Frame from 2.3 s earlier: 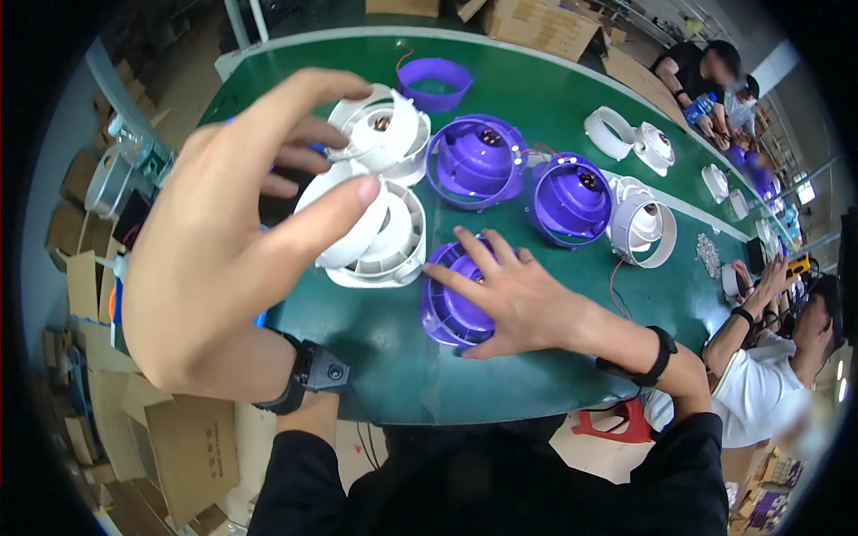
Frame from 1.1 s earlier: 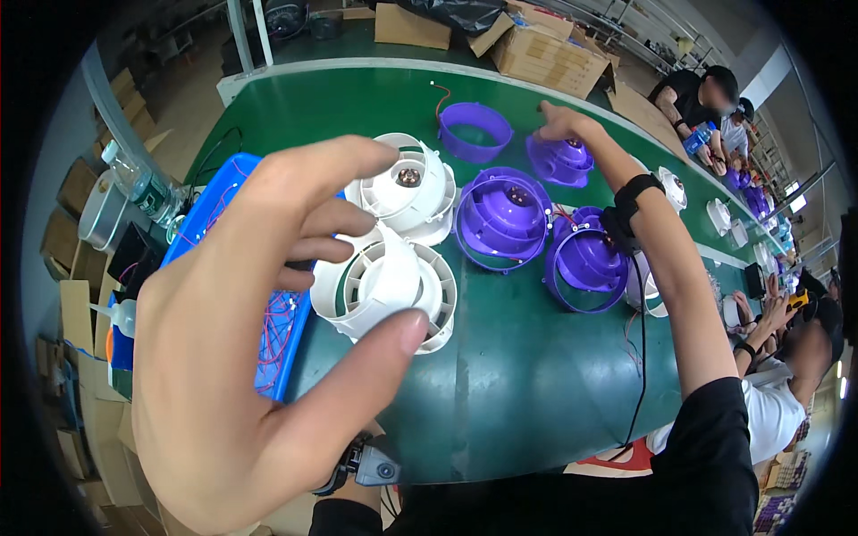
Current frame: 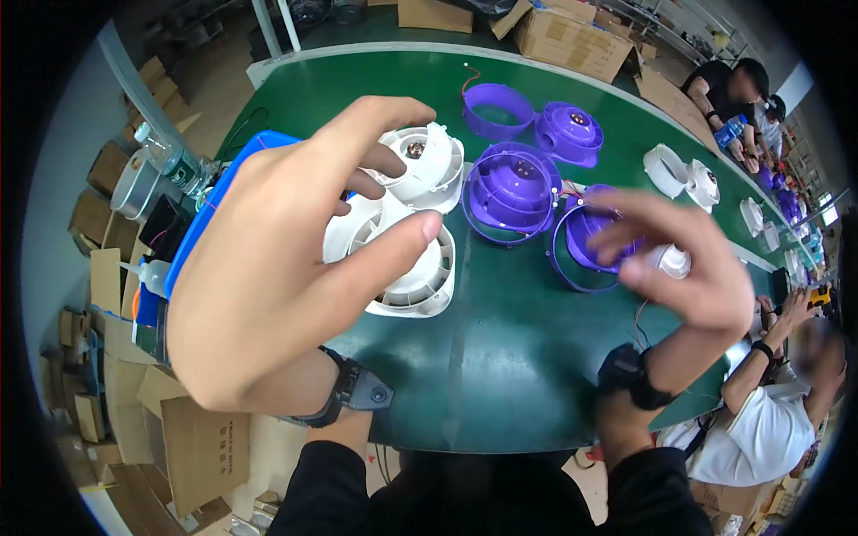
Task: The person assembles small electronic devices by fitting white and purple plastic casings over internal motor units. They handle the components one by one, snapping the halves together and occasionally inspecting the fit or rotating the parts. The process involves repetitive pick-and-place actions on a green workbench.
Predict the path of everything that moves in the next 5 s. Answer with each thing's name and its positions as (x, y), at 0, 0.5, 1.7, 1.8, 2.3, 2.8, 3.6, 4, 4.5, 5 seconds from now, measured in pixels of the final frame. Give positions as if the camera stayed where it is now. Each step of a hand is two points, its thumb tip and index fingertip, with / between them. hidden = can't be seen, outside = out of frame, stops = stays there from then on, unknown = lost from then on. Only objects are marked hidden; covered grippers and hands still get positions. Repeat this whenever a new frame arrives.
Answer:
white plastic ring casing: (362, 230) (384, 248) (365, 276) (358, 266) (599, 189) (577, 177) (584, 90) (615, 105) (620, 120) (611, 134)
left hand: (414, 230)/(420, 128) (396, 231)/(395, 174) (394, 318)/(315, 245) (390, 337)/(272, 223) (599, 206)/(556, 79) (476, 101)/(465, 103) (604, 181)/outside (601, 197)/outside (594, 214)/outside (563, 185)/outside
right hand: (614, 249)/(591, 196) (649, 251)/(628, 213) (675, 274)/(652, 218) (653, 277)/(627, 211) (611, 193)/(615, 154) (613, 184)/(614, 143) (615, 185)/(643, 56) (628, 174)/(632, 81) (654, 162)/(634, 94) (661, 160)/(640, 84)

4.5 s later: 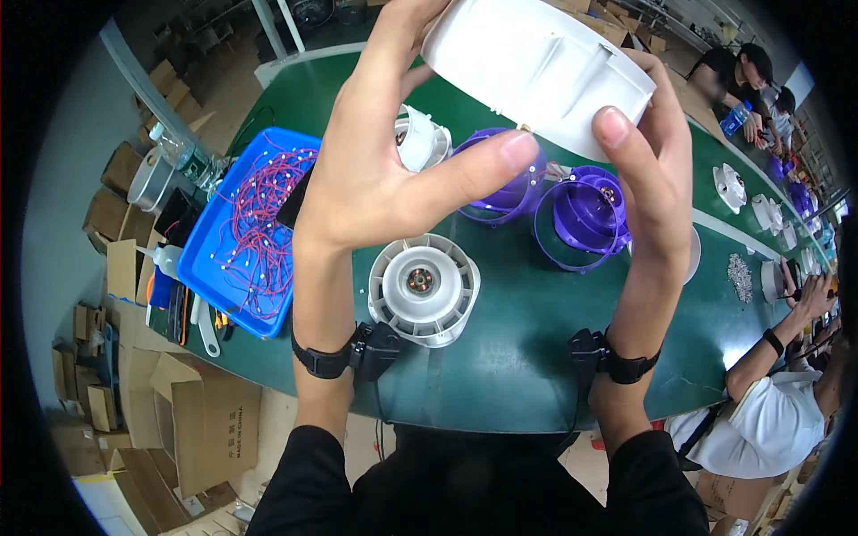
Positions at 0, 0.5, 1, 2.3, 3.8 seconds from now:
white plastic ring casing: (539, 70) (544, 78) (545, 90) (443, 87) (440, 95)
left hand: (532, 165)/outside (504, 143)/outside (511, 166)/outside (373, 77)/(384, 7) (276, 206)/(267, 118)
right hand: (591, 108)/(588, 56) (607, 110)/(601, 49) (599, 146)/(598, 63) (484, 112)/(497, 95) (433, 86)/(452, 83)

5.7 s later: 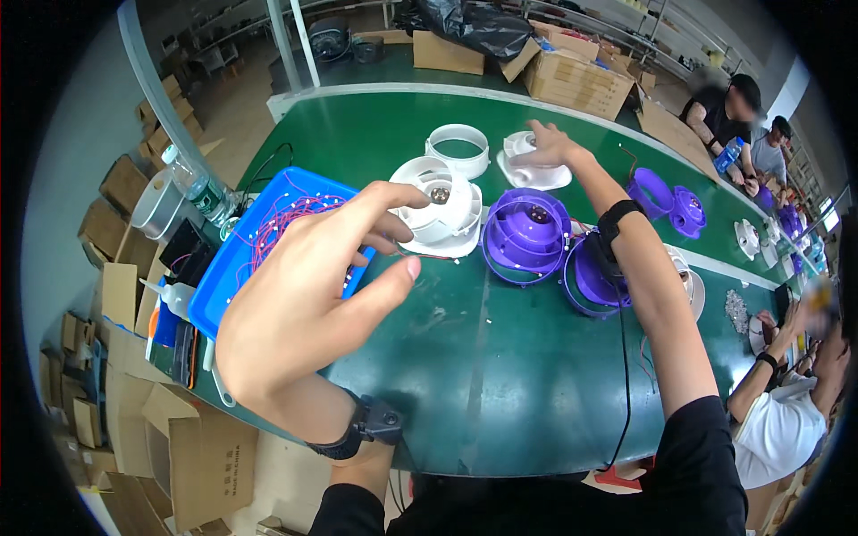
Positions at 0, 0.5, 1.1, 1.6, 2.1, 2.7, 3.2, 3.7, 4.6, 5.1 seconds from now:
white motor base: (534, 161) (567, 181) stops
white plastic ring casing with wire: (430, 197) (430, 197) (430, 197) (430, 197) (430, 197) (428, 196) (431, 189) (442, 188) (436, 185) (437, 243)
white motor base: (445, 221) (445, 221) (445, 221) (445, 221) (445, 221) (445, 221) (445, 221) (445, 221) (447, 219) (449, 276)
purple plastic ring casing: (524, 241) (524, 241) (524, 241) (524, 241) (524, 241) (524, 241) (524, 241) (524, 241) (538, 200) (542, 209)
left hand: (413, 268)/(419, 201) (398, 254)/(409, 189) (467, 255)/(448, 194) (448, 253)/(443, 196) (453, 229)/(464, 199) (438, 226)/(442, 200) (448, 195)/(470, 174) (466, 195)/(459, 151) (458, 197)/(431, 142) (455, 269)/(448, 187)
right hand: (513, 160)/(528, 125) (507, 363)/(490, 310) (483, 499)/(458, 462) (495, 524)/(470, 496) (495, 517)/(473, 495) (518, 527)/(497, 510) (549, 392)/(539, 353) (564, 405)/(538, 366) (570, 192)/(566, 182) (566, 200)/(564, 182)

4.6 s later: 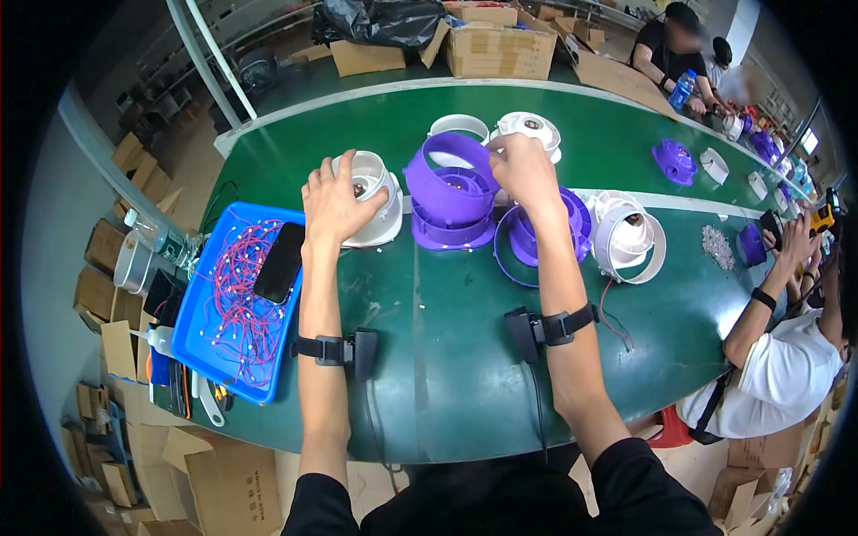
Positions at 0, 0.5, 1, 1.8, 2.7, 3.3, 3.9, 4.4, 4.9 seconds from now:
white plastic ring casing with wire: (359, 188) (362, 243) (359, 207) (431, 155) (379, 162) (337, 121) (413, 120) (390, 128) (382, 112)
white motor base: (371, 217) (376, 271) (383, 278) stops
purple plastic ring casing: (452, 178) (456, 185) (442, 198) stops
left hand: (381, 194)/(347, 149) (380, 264)/(366, 188) (368, 234)/(340, 135) (441, 236)/(331, 46) (324, 112)/(365, 86) (332, 114)/(271, 98) (320, 123)/(313, 88) (366, 186)/(292, 66) (437, 227)/(283, 57)
right hand: (490, 162)/(486, 153) (488, 170)/(486, 153) (472, 137)/(476, 117) (495, 104)/(458, 31) (380, 234)/(379, 77) (398, 129)/(424, 88) (443, 131)/(470, 45) (440, 147)/(446, 52) (439, 181)/(473, 40)

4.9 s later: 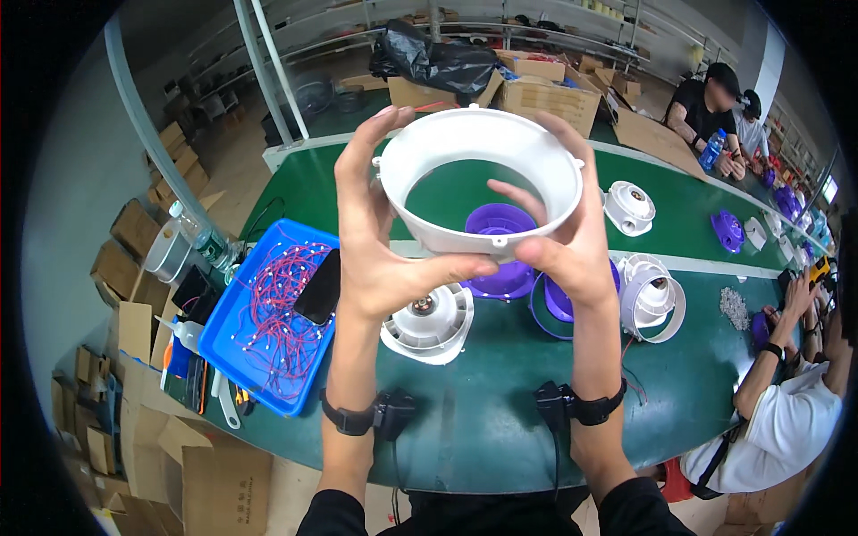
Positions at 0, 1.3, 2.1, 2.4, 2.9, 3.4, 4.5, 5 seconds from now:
white plastic ring casing with wire: (479, 181) (450, 162) (421, 192) (397, 187) stops
white motor base: (428, 319) (428, 319) (428, 319) (428, 319) (418, 321) (412, 203) (479, 187) (479, 187)
purple plastic ring casing: (500, 239) (500, 239) (500, 239) (500, 239) (500, 239) (500, 239) (491, 244) (459, 300)
purple motor base: (500, 272) (500, 272) (500, 272) (500, 272) (500, 272) (500, 272) (495, 269) (457, 335)
left hand: (501, 282)/(382, 102) (389, 168)/(370, 133) (303, 189)/(293, 181) (297, 194)/(289, 184) (293, 199)/(286, 187) (273, 210)/(270, 204) (347, 210)/(344, 193) (437, 223)/(441, 192)
right hand: (517, 247)/(543, 113) (544, 154)/(490, 163) (419, 186)/(430, 178) (397, 191)/(419, 184) (431, 355)/(398, 289) (408, 224)/(404, 154) (479, 266)/(483, 204) (428, 322)/(440, 250)

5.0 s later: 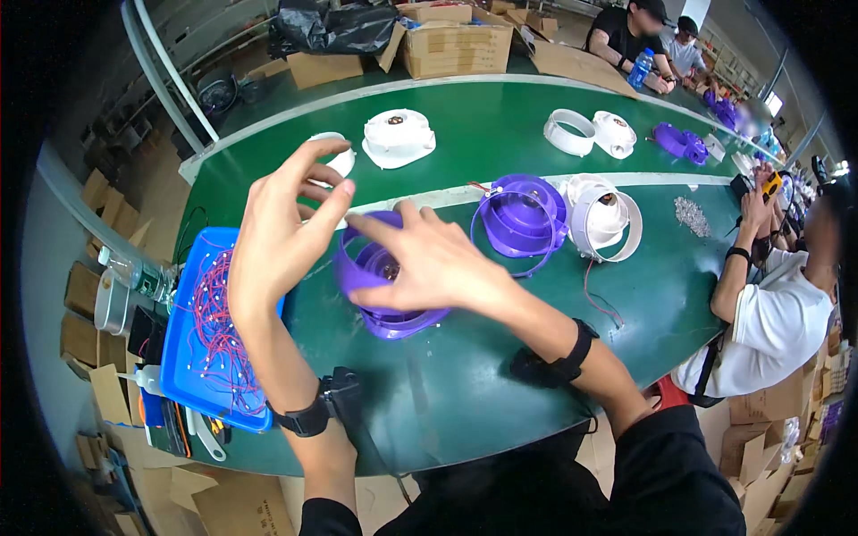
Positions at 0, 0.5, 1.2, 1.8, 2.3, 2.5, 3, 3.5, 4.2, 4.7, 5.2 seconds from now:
purple plastic ring casing: (382, 261) (453, 136) (521, 221) (455, 154) (447, 157) (453, 144) (458, 133) (410, 162) (458, 177) (423, 204) (382, 171)
left hand: (347, 183)/(346, 148) (420, 174)/(373, 85) (441, 102)/(406, 56) (446, 250)/(409, 79) (384, 150)/(346, 69) (460, 245)/(382, 65) (451, 199)/(355, 43) (414, 160)/(358, 59) (420, 277)/(389, 111) (386, 218)/(362, 108) (394, 176)/(387, 94)
right hand: (368, 293)/(364, 212) (428, 151)/(417, 82) (524, 241)/(452, 25) (462, 237)/(441, 69) (461, 253)/(435, 84) (470, 213)/(442, 70) (468, 224)/(469, 48) (427, 270)/(429, 81) (536, 213)/(421, 97) (524, 148)/(390, 124) (411, 178)/(426, 110)

